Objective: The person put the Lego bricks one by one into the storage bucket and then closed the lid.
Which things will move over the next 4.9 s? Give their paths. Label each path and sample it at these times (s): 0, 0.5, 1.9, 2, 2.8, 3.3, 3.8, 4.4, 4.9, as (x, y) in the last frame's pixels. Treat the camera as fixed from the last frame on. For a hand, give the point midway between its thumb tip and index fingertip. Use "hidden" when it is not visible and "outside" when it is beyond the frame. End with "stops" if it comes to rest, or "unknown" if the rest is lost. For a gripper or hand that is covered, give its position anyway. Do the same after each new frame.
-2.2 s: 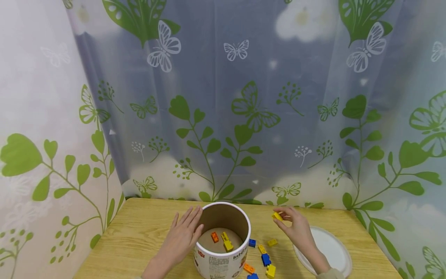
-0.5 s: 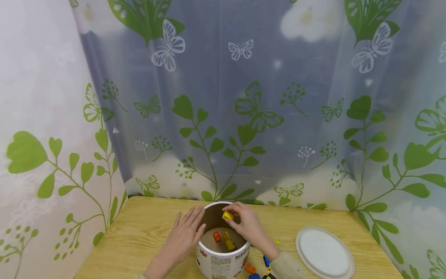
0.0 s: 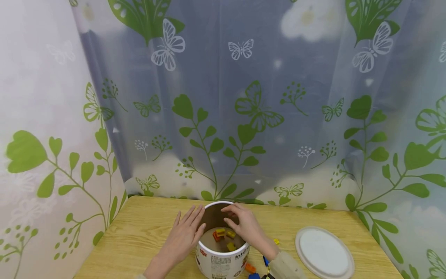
yellow Lego brick: (277, 242) (277, 242) (277, 242) (277, 242) (274, 243) (274, 234) (274, 224) (270, 214) (258, 207)
right hand: (223, 211) (235, 203) (268, 225) (268, 228) (268, 240) (269, 230) (268, 220) (264, 210) (253, 204)

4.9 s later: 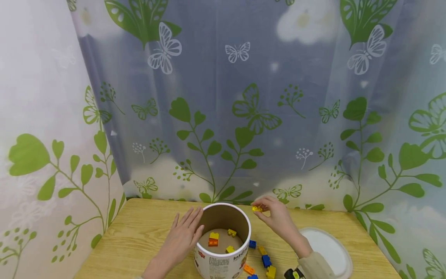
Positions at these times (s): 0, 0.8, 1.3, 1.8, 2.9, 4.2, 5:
yellow Lego brick: (256, 208) (231, 221) (229, 225) (223, 236) stops
blue Lego brick: (252, 244) (252, 244) (252, 244) (252, 244) (252, 244) (255, 244) (264, 225)
right hand: (251, 206) (228, 217) (225, 220) (226, 217) (257, 210) (250, 237) (258, 220)

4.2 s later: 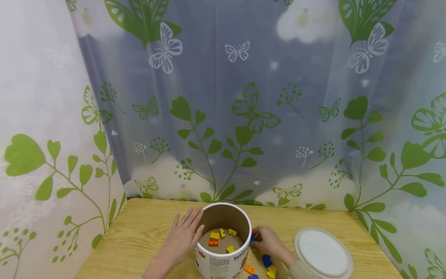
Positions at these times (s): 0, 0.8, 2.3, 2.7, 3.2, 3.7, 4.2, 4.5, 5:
blue Lego brick: (254, 241) (263, 222) (230, 218) (228, 222) (221, 241) stops
right hand: (249, 235) (258, 218) (225, 214) (224, 218) (225, 214) (241, 204) (256, 209) (260, 218) (264, 242)

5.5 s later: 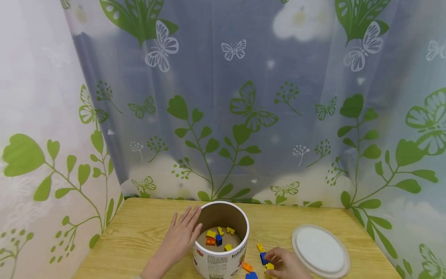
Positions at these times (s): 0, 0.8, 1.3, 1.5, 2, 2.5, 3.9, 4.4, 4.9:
yellow Lego brick: (269, 268) (269, 264) (271, 237) (270, 228) (266, 218) (249, 210) (225, 228) stops
right hand: (263, 259) (265, 259) (266, 232) (266, 224) (262, 215) (245, 207) (230, 212) (240, 207) (254, 210)

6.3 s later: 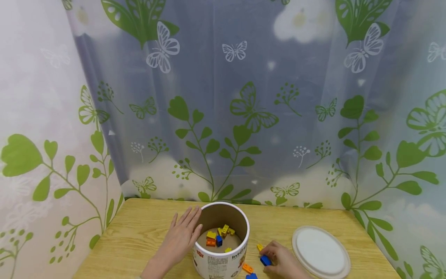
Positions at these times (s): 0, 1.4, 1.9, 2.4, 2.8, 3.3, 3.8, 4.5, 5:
blue Lego brick: (266, 260) (271, 228) (263, 218) (244, 210) (232, 217) (229, 222) (235, 247) stops
right hand: (260, 257) (265, 224) (257, 215) (239, 209) (228, 214) (226, 219) (231, 208) (250, 208) (254, 229)

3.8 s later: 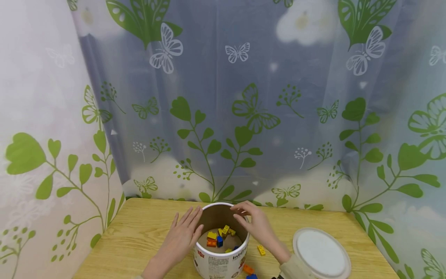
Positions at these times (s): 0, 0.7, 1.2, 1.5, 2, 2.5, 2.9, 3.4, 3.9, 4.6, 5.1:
yellow Lego brick: (261, 250) (261, 250) (261, 250) (261, 250) (261, 249) (265, 240) (267, 230) (265, 222) (255, 214) (233, 218) (226, 250)
right hand: (232, 209) (251, 209) (255, 230) (256, 241) (257, 246) (261, 237) (262, 226) (260, 218) (250, 210) (230, 215) (230, 217)

